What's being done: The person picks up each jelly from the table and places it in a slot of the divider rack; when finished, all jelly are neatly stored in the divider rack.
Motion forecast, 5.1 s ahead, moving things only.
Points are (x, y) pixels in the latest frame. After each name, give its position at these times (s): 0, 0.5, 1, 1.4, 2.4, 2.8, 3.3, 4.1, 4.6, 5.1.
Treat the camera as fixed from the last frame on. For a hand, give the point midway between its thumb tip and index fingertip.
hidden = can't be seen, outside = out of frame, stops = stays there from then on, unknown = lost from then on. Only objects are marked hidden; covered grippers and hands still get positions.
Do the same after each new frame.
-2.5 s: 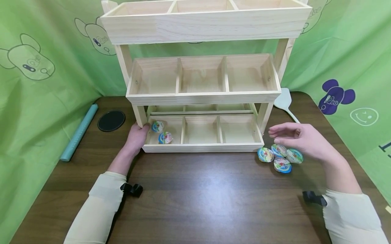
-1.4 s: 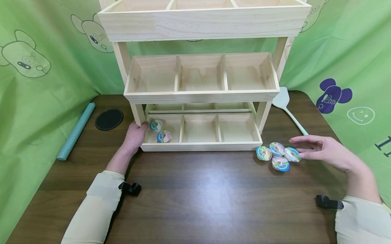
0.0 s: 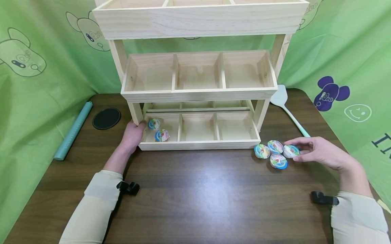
jelly cup with blue-green lid: (291, 151) (296, 145) (286, 141) (268, 138) (240, 132) (229, 131) (215, 127) (200, 126) (195, 124) (191, 124)
right hand: (294, 153) (299, 146) (290, 141) (272, 139) (241, 133) (230, 132) (216, 128) (200, 127) (195, 125) (190, 126)

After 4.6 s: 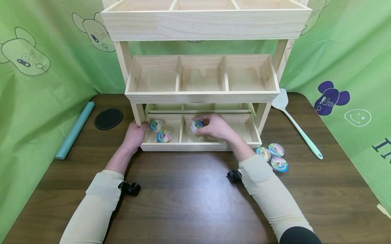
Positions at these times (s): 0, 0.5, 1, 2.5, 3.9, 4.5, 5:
right hand: (196, 127) (192, 127) (190, 127) (200, 125) (253, 135) (275, 138) (285, 141)

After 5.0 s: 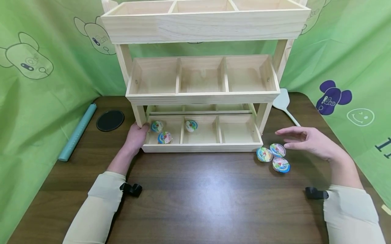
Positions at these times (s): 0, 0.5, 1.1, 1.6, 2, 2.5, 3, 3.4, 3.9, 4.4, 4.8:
jelly cup with pink-blue lid: (277, 150) (277, 149) (278, 145) (277, 144) (279, 140) (277, 136) (264, 136) (253, 132) (237, 131) (216, 132) (209, 131)
right hand: (286, 141) (282, 149) (281, 145) (280, 145) (282, 141) (280, 137) (267, 136) (256, 133) (239, 133) (218, 135) (211, 133)

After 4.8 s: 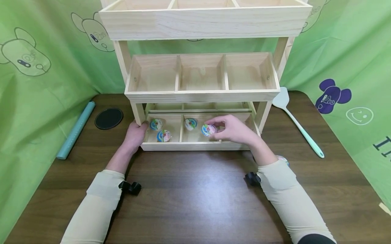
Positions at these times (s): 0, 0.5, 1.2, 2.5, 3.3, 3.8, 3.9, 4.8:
jelly cup with pink-blue lid: (209, 129) (204, 131) (200, 131) stops
right hand: (210, 132) (205, 132) (202, 133) (205, 132) (222, 126) (234, 127) (237, 127) (260, 133)

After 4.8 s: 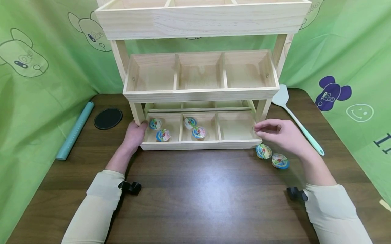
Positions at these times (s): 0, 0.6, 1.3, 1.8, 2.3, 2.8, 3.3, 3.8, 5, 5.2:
yellow jelly cup with colorful lid: (263, 151) (263, 151) (264, 151) (264, 151) (266, 149) (268, 147) (270, 142) (269, 134) (252, 129) (247, 127)
right hand: (260, 131) (270, 137) (266, 148) (267, 152) (268, 151) (269, 149) (272, 143) (270, 135) (253, 130) (248, 128)

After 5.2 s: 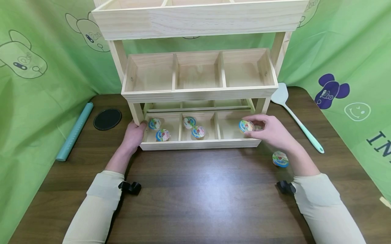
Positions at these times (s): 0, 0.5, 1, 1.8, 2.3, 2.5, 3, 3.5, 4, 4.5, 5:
yellow jelly cup with colorful lid: (246, 126) (238, 124) (231, 122) (224, 121) stops
right hand: (247, 127) (240, 125) (232, 123) (227, 121) (226, 121) (226, 121) (228, 120) (237, 115) (236, 116) (252, 121) (263, 129)

